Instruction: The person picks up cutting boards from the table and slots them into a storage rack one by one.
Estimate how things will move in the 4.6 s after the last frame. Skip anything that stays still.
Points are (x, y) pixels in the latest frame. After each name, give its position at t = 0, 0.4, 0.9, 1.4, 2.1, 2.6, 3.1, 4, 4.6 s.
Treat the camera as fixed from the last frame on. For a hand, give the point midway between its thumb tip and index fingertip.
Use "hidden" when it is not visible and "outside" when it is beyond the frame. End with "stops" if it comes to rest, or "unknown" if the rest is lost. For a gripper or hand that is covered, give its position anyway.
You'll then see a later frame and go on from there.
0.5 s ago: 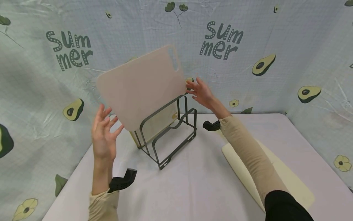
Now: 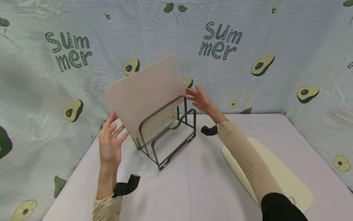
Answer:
pale pink cutting board: (148, 98) (151, 103) (150, 108) (152, 113) (153, 119) stops
left hand: (112, 117) (117, 119) (117, 122) (119, 126) (125, 134) (126, 138) (126, 138) (122, 138) (145, 141)

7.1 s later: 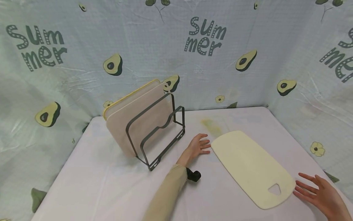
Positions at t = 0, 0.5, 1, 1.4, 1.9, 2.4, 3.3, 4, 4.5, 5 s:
cream cutting board with triangular hole: (251, 168) (251, 168) (248, 170) (245, 169) (244, 168) (239, 165) (235, 159) (232, 152) (230, 148) (226, 144)
left hand: (204, 135) (205, 133) (201, 135) (200, 138) (200, 140) (194, 142) (191, 144) (186, 147) (184, 148) (179, 148)

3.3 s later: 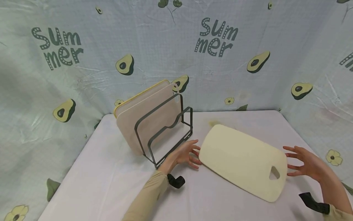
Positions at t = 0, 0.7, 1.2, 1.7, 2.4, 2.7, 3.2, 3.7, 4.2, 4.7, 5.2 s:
cream cutting board with triangular hole: (243, 162) (239, 155) (238, 151) (233, 146) (223, 134) (217, 128) (200, 125) (186, 117) (173, 109) (162, 102) (156, 99)
left hand: (198, 145) (193, 148) (191, 148) (186, 148) (178, 145) (173, 144) (156, 146) (142, 145) (131, 142) (121, 137) (119, 136)
right hand: (285, 147) (283, 135) (282, 131) (273, 132) (262, 117) (256, 109) (237, 103) (222, 90) (208, 79) (196, 68) (191, 67)

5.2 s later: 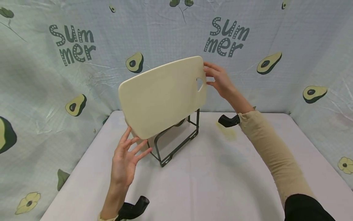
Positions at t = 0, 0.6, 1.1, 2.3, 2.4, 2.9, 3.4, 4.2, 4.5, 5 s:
cream cutting board with triangular hole: (164, 97) (164, 94) (162, 95) (165, 107) (165, 108) (165, 111) (166, 117) (167, 122) stops
left hand: (127, 132) (131, 132) (131, 133) (136, 141) (136, 141) (137, 144) (138, 150) (140, 155) (141, 157) (141, 158)
right hand: (200, 66) (200, 65) (198, 68) (197, 84) (197, 85) (197, 89) (197, 94) (196, 99) (196, 101) (197, 102)

